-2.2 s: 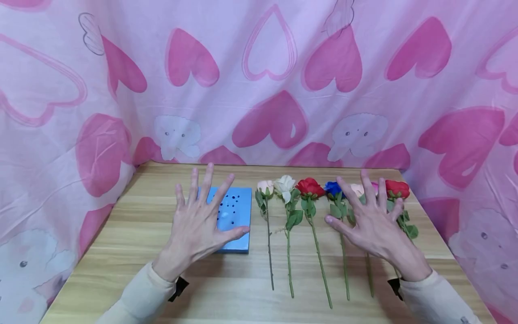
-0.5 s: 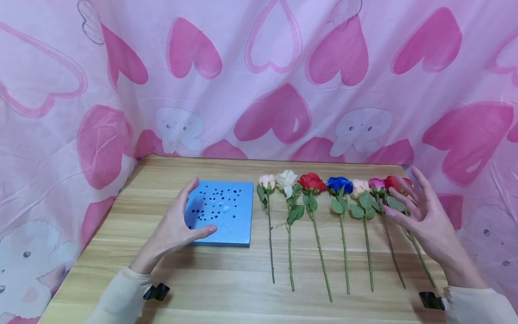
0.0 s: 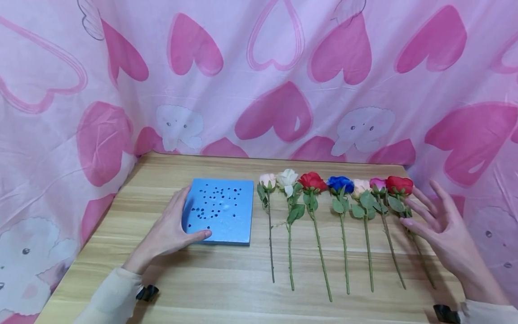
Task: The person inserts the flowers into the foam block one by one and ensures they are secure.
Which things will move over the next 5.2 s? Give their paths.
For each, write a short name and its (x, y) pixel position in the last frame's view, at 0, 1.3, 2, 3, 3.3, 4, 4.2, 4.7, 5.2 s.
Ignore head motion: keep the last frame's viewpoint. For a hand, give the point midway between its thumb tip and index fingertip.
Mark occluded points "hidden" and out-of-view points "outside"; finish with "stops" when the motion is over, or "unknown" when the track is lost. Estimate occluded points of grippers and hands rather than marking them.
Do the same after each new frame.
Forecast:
red rose: (406, 214) (406, 214) (406, 214) (406, 213) (407, 213) (406, 193) (405, 189) (402, 180) (386, 167)
right hand: (424, 201) (427, 210) (418, 227) (417, 236) (418, 235) (411, 219) (411, 214) (404, 209) (380, 191)

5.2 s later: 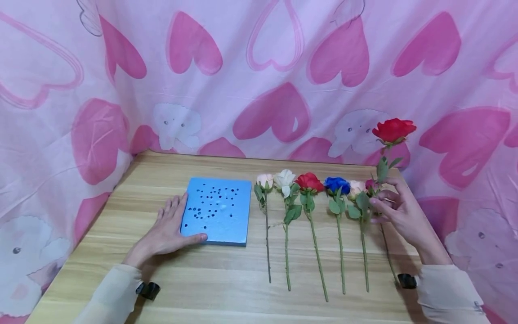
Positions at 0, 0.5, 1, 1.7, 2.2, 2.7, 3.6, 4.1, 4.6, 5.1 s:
red rose: (383, 169) (347, 154) (318, 146) (275, 140) (255, 140) (235, 136) (204, 136) (194, 138) (193, 138) (189, 143)
right hand: (376, 192) (339, 178) (308, 170) (269, 167) (250, 165) (230, 160) (201, 157) (193, 156) (190, 158) (189, 161)

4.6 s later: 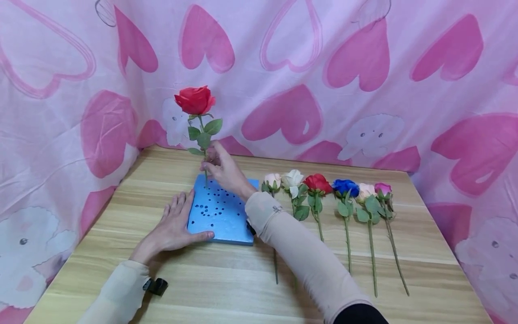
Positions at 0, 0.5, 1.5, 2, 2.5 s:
right hand: (200, 154) (198, 157) (200, 156) (204, 152) (218, 148)

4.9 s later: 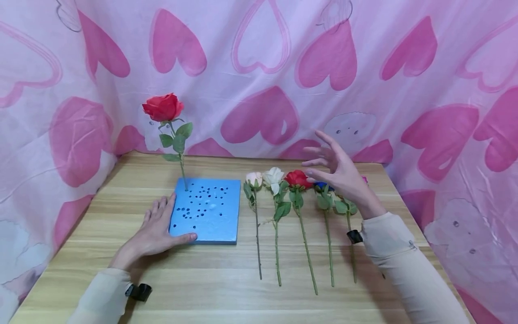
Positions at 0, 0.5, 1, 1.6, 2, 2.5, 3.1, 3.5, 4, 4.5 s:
bright pink rose: (365, 213) (365, 213) (365, 213) (365, 213) (365, 213) (365, 213) (362, 212) (362, 212) (369, 204) (374, 191)
right hand: (313, 150) (346, 160) (373, 172) (375, 196) (373, 208) (371, 217) (368, 222) (368, 221) (373, 216) (375, 204)

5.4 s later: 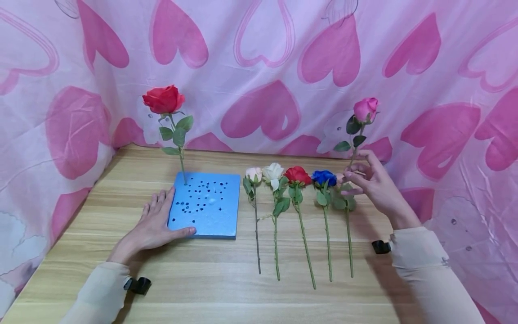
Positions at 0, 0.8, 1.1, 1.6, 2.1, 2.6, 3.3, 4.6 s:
bright pink rose: (357, 146) (311, 125) (291, 123) (255, 120) (230, 122) (214, 127) (203, 128) (201, 133)
right hand: (350, 166) (305, 144) (286, 141) (251, 140) (226, 141) (211, 145) (199, 143) (196, 152)

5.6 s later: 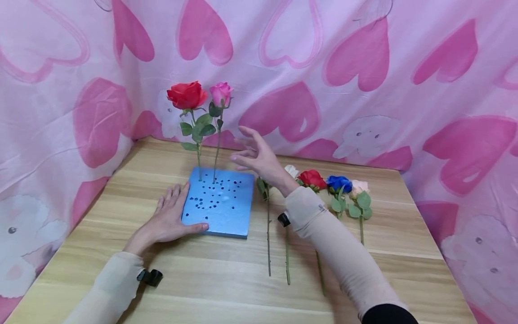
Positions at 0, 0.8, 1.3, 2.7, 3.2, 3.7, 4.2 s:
right hand: (235, 142) (283, 142) (322, 147) (376, 183) (373, 211) (366, 228) (362, 232)

